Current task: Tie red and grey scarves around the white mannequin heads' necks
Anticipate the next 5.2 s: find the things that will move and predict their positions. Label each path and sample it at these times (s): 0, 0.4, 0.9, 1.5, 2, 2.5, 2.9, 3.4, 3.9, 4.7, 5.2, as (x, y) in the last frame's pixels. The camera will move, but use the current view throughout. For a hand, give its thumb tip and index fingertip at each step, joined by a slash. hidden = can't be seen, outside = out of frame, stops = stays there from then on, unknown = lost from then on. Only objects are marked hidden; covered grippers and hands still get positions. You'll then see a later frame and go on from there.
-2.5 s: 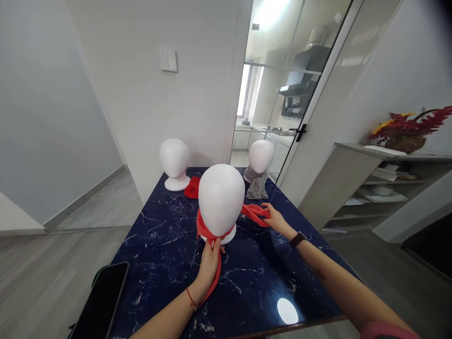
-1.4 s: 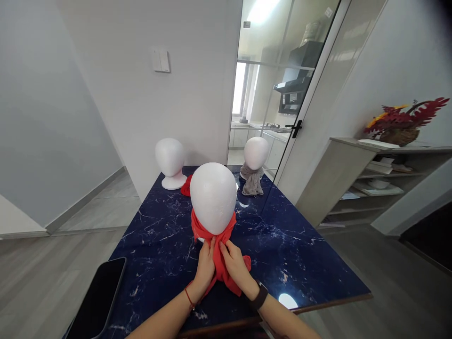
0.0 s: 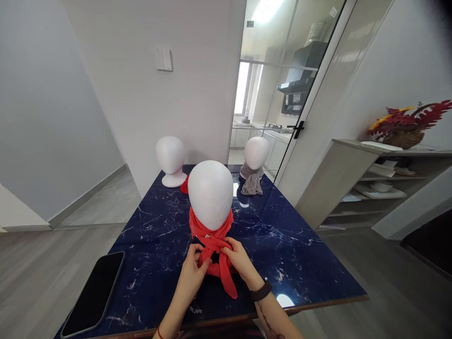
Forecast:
left hand: (213, 256)/(206, 251) (204, 262)/(212, 245) (209, 264)/(221, 257) (209, 251)/(219, 238) (207, 249)/(220, 227) (216, 244)/(220, 229) (210, 247)/(218, 233) (210, 241)/(204, 241) (216, 245)/(213, 245) (198, 249)/(195, 241) (186, 252)/(186, 257)
right hand: (222, 249)/(217, 245) (222, 246)/(220, 242) (221, 257)/(218, 241) (218, 250)/(219, 241) (218, 250)/(220, 232) (219, 248)/(219, 240) (217, 249)/(215, 235) (217, 242)/(218, 255) (220, 239)/(224, 249) (229, 233)/(226, 234) (234, 221)/(231, 225)

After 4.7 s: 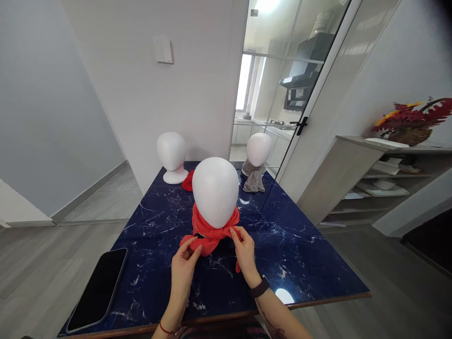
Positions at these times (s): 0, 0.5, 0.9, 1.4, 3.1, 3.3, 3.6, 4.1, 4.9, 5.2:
white mannequin head: (215, 194) (215, 194) (215, 194) (215, 194) (277, 179) (277, 175) (275, 170) stops
coral red scarf: (215, 235) (214, 232) (219, 237) (217, 239) (283, 218) (282, 211) (282, 202) (281, 202) stops
left hand: (201, 244)/(197, 237) (189, 248)/(189, 253) (216, 245)/(218, 242) (222, 242)/(218, 245) (209, 223)/(211, 213) (211, 223)/(213, 214) (210, 223)/(213, 215) (209, 223)/(212, 216) (211, 227)/(215, 223) (209, 228)/(213, 222)
right hand: (232, 229)/(229, 230) (237, 217)/(234, 221) (221, 251)/(219, 256) (217, 259)/(215, 260) (290, 196)/(283, 195) unknown

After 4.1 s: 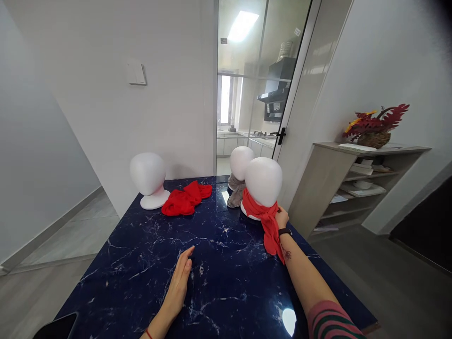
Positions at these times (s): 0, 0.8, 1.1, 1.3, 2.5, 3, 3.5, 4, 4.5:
long bright red scarf: (179, 202) (179, 202) (179, 202) (179, 202) (180, 214) (168, 248) (178, 253) (187, 251) (190, 244)
small bright red scarf: (201, 191) (201, 191) (201, 191) (201, 191) (199, 194) (193, 206) (194, 217) (196, 218) (198, 216)
left hand: (188, 260)/(194, 248) (190, 265)/(196, 258) (189, 266)/(194, 257) (191, 269)/(195, 258) (188, 264)/(195, 260) unknown

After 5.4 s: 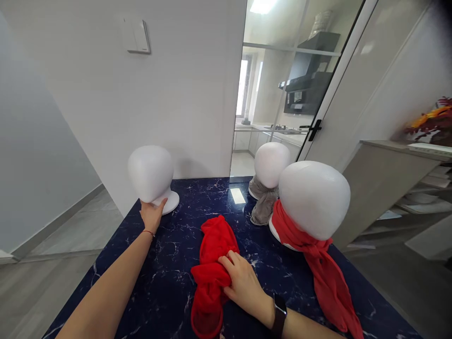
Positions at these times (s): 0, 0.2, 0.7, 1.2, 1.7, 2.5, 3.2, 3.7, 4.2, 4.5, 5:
white mannequin head: (151, 177) (150, 177) (171, 191) (189, 255) (187, 283) (195, 276) stops
long bright red scarf: (211, 278) (211, 277) (211, 275) (238, 260) (243, 258) (245, 256) (243, 256) (248, 256) (257, 266) (275, 282) outside
small bright red scarf: (218, 234) (217, 234) (219, 236) (237, 238) (245, 236) (244, 235) (242, 235) (243, 237) (242, 246) (247, 260) (252, 267)
left hand: (167, 199)/(149, 194) (168, 200)/(151, 199) (177, 221)/(163, 212) (196, 290)/(179, 271) (206, 311)/(181, 285) (205, 316)/(183, 274) (207, 317)/(186, 272) unknown
right hand: (226, 282)/(218, 265) (225, 282)/(218, 264) (224, 282)/(218, 261) (249, 265)/(250, 248) (254, 264)/(258, 249) (253, 263)/(257, 248) (253, 264)/(256, 248) (267, 258)/(263, 243) (280, 261)/(275, 247) (296, 273)/(288, 246) outside

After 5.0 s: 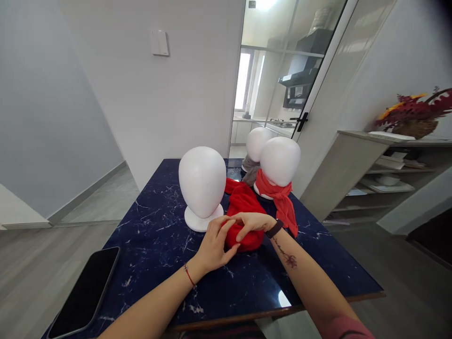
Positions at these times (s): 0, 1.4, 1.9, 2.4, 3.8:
long bright red scarf: (244, 229) (247, 239) (262, 258) (301, 250) (260, 248)
left hand: (234, 244)/(236, 222) (228, 252)/(230, 253) (224, 247)/(238, 237) (226, 247)/(240, 238) (244, 253)/(228, 211)
right hand: (238, 240)/(224, 230) (268, 182)/(263, 186) (373, 240)/(340, 245) (422, 243)/(403, 230) (246, 204)/(237, 204)

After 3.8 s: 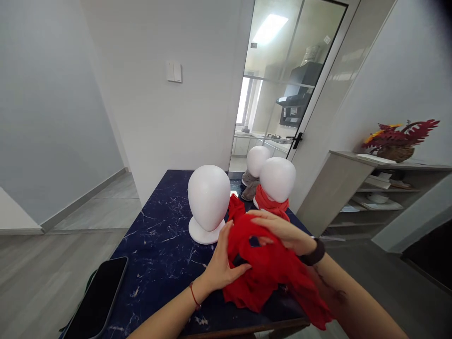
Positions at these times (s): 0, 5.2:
long bright red scarf: (263, 261) (199, 175)
left hand: (248, 266)/(234, 226) (161, 188)/(165, 182)

